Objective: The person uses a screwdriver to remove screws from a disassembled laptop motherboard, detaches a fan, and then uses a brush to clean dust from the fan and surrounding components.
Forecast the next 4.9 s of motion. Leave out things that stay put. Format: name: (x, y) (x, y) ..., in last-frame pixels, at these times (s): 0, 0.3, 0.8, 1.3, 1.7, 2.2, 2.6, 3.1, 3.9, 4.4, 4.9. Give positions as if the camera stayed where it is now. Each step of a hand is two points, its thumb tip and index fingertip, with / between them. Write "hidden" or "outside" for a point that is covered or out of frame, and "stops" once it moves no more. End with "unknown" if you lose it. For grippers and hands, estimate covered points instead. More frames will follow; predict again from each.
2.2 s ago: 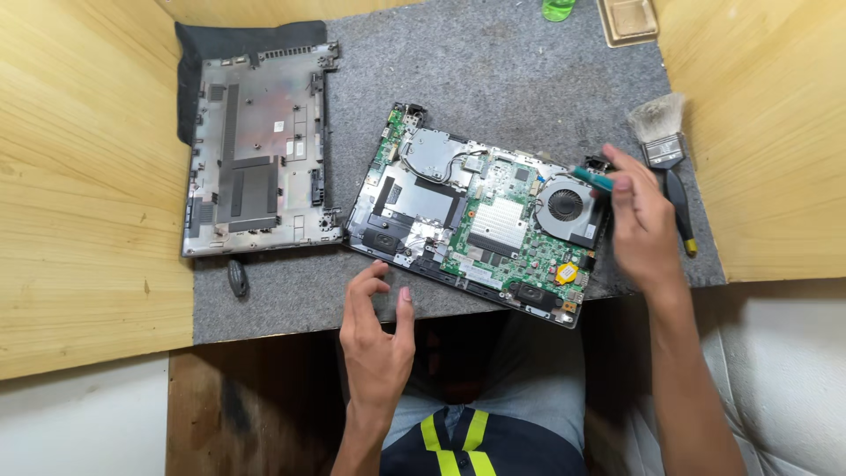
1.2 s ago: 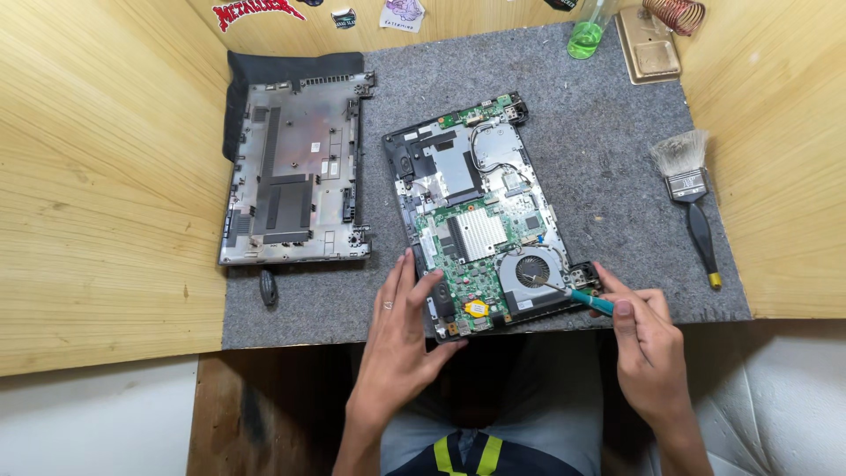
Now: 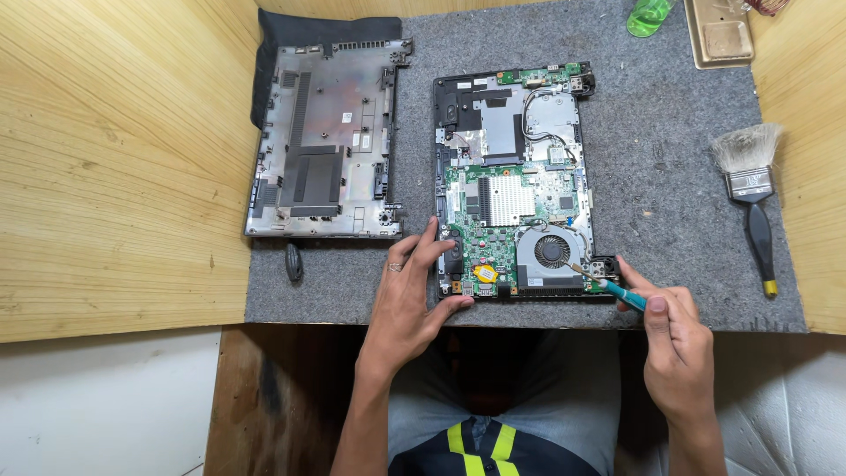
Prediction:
open laptop with exposed motherboard: (516, 185) (515, 184) (521, 185) (525, 188) (541, 184) (535, 184) (533, 180) (534, 179) (532, 175) (537, 173) (540, 170)
teal screwdriver with red cap: (619, 292) (619, 291) (637, 285) (665, 268) (529, 298) (433, 234) (434, 230) (433, 233) (467, 265) (466, 265) (483, 267)
left hand: (472, 303)/(451, 243) (472, 302)/(451, 244) (473, 303)/(452, 247) (478, 305)/(455, 246) (530, 304)/(554, 292) (438, 233)/(439, 221) (435, 228)/(435, 220) (433, 231)/(434, 223) (478, 260)/(475, 259) (473, 257)/(471, 260) (494, 258)/(491, 271)
right hand: (653, 295)/(622, 270) (653, 298)/(627, 268) (668, 295)/(628, 275) (674, 295)/(675, 288) (535, 332)/(555, 323) (606, 307)/(615, 257) (604, 298)/(613, 255) (605, 299)/(614, 255) (604, 298)/(613, 255) (605, 299)/(614, 253) (608, 305)/(610, 254)

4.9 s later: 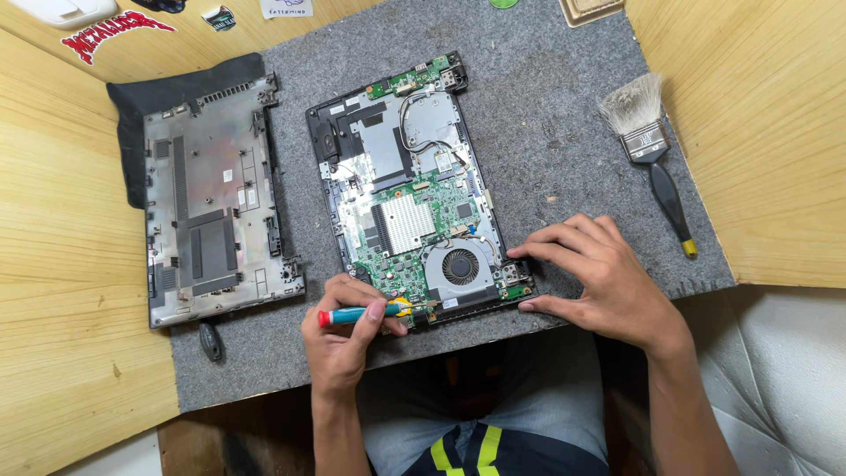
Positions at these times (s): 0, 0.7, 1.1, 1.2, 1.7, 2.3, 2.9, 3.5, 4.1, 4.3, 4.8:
teal screwdriver with red cap: (374, 312) (368, 312) (368, 313) (368, 313) (464, 281) (407, 309) (389, 321) (401, 325) (434, 293) (462, 270) (370, 310)
left hand: (384, 299)/(385, 312) (371, 304)/(373, 308) (365, 307)/(372, 308) (369, 307)/(376, 308) (460, 296)/(450, 278) (399, 310)/(382, 320) (378, 323)/(356, 333) (392, 327)/(372, 346) (425, 297)/(413, 304) (446, 277)/(442, 280) (357, 316)/(352, 318)
right hand: (519, 312)/(511, 257) (519, 311)/(512, 257) (516, 308)/(514, 258) (516, 309)/(515, 259) (515, 305)/(515, 256) (516, 308)/(515, 258) (521, 308)/(519, 258) (520, 307)/(520, 259) (521, 312)/(513, 259) (520, 311)/(512, 257) (496, 325)/(497, 291)

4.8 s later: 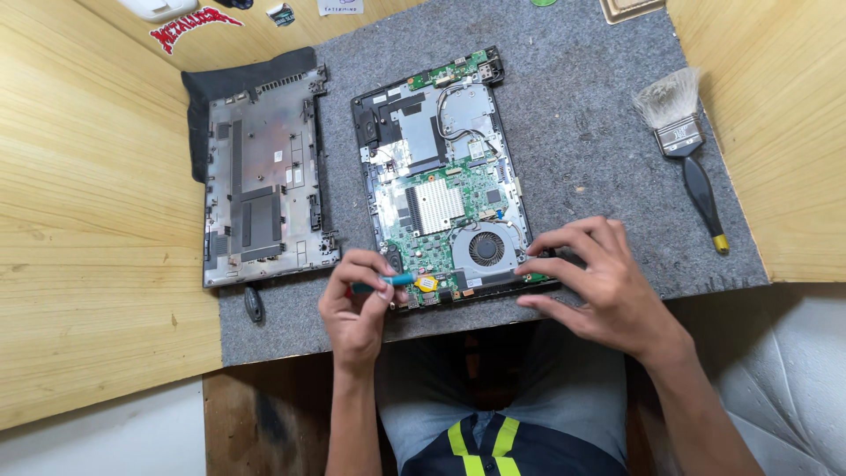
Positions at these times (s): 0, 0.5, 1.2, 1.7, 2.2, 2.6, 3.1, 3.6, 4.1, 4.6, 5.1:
open laptop with exposed motherboard: (446, 180) (438, 185) (437, 187) stops
teal screwdriver with red cap: (400, 280) (399, 303) (398, 310) (397, 309) (393, 313) (400, 321) (420, 313) (428, 301) (434, 306) (423, 301) (429, 295)
left hand: (389, 285)/(384, 286) (388, 309)/(387, 312) (389, 315)/(387, 318) (387, 317)/(386, 319) (384, 318)/(382, 323) (392, 324)/(390, 329) (407, 326)/(407, 329) (417, 298)/(418, 301) (419, 297)/(424, 321) (408, 295)/(413, 307) (423, 290)/(421, 288)
right hand: (519, 305)/(522, 272) (467, 293)/(470, 290) (473, 292)/(485, 290) (461, 299)/(471, 291) (482, 293)/(478, 294) (478, 298)/(474, 293) (479, 297)/(478, 293) (468, 294)/(463, 293) (474, 288)/(472, 287) stops

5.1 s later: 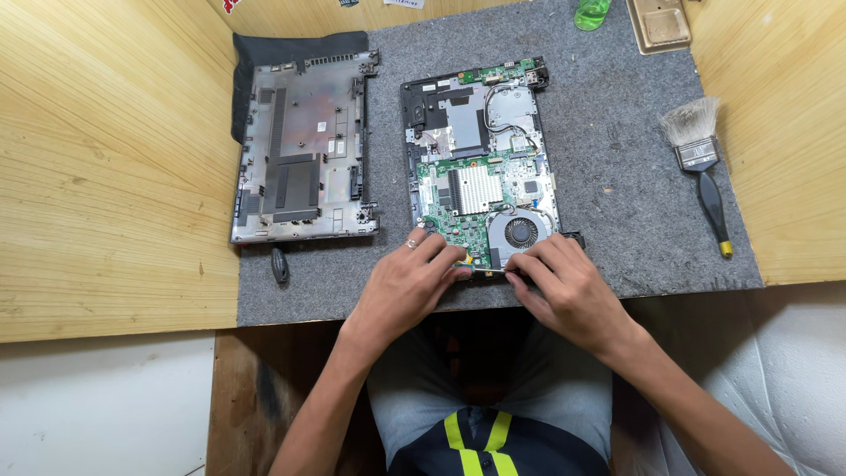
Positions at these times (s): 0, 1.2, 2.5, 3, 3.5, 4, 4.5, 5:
teal screwdriver with red cap: (468, 270) (502, 290) (504, 323) (497, 308) (519, 224) (548, 230) hidden hidden
left hand: (463, 264)/(461, 262) (503, 291)/(505, 287) (500, 329)/(492, 319) (508, 316)/(500, 290) (516, 226)/(526, 225) (536, 215)/(549, 215) (542, 219)/(595, 223) (555, 218)/(597, 208)
right hand: (512, 271)/(508, 265) (519, 283)/(527, 286) (509, 327)/(513, 318) (520, 312)/(522, 300) (579, 224)/(581, 200) (557, 279)/(561, 208) (556, 275)/(567, 225) (555, 278)/(568, 231)

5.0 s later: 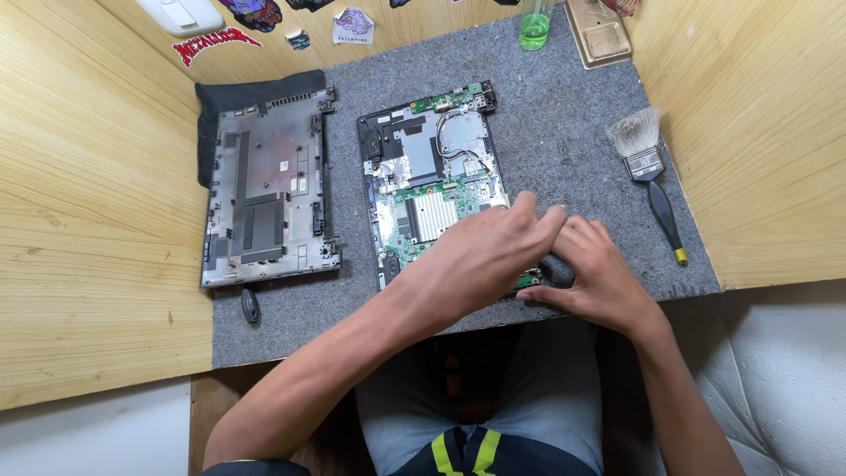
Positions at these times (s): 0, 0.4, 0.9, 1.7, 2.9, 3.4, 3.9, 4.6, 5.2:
left hand: (502, 241)/(542, 229) (502, 223)/(501, 216) (492, 230)/(538, 216) (483, 229)/(533, 216) (483, 240)/(525, 217) (522, 231)/(541, 208) (487, 236)/(541, 222) (516, 227)/(541, 202) (524, 248)/(545, 207)
right hand: (518, 296)/(527, 249) (520, 296)/(517, 232) (520, 295)/(524, 239) (520, 297)/(524, 241) (522, 294)/(524, 238) (519, 294)/(529, 248) stops

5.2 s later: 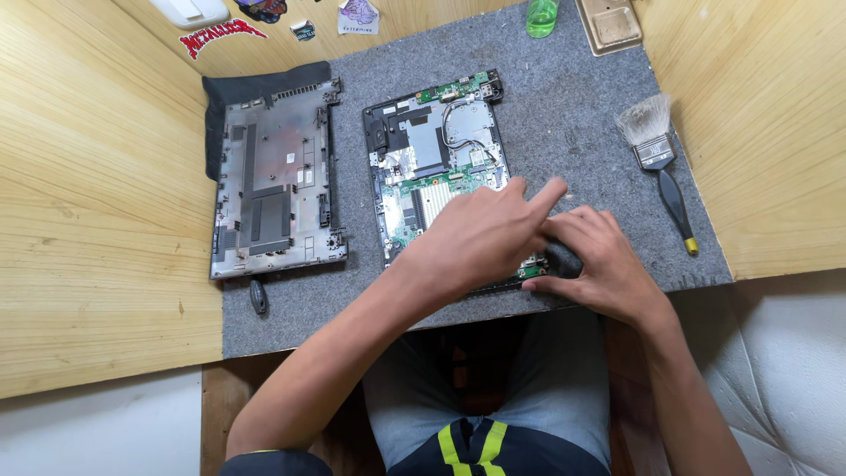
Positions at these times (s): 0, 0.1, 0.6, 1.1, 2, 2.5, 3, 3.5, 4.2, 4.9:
teal screwdriver with red cap: hidden hidden hidden hidden hidden hidden hidden (474, 252) (462, 282) (411, 290)
left hand: (529, 238)/(550, 196) (517, 256)/(564, 206) (496, 224)/(558, 199) (527, 222)/(565, 190) (528, 228)/(544, 185) (507, 236)/(552, 200) (500, 223)/(544, 189) (481, 255)/(491, 229) (460, 285)/(453, 267) (400, 289)/(392, 277)
right hand: (523, 286)/(535, 238) (523, 285)/(532, 235) (525, 286)/(531, 236) (526, 286)/(533, 240) (523, 286)/(525, 234) (525, 284)/(527, 234) (525, 284)/(524, 226) (518, 282)/(520, 266) (555, 274)/(563, 267) (617, 191)/(618, 167)

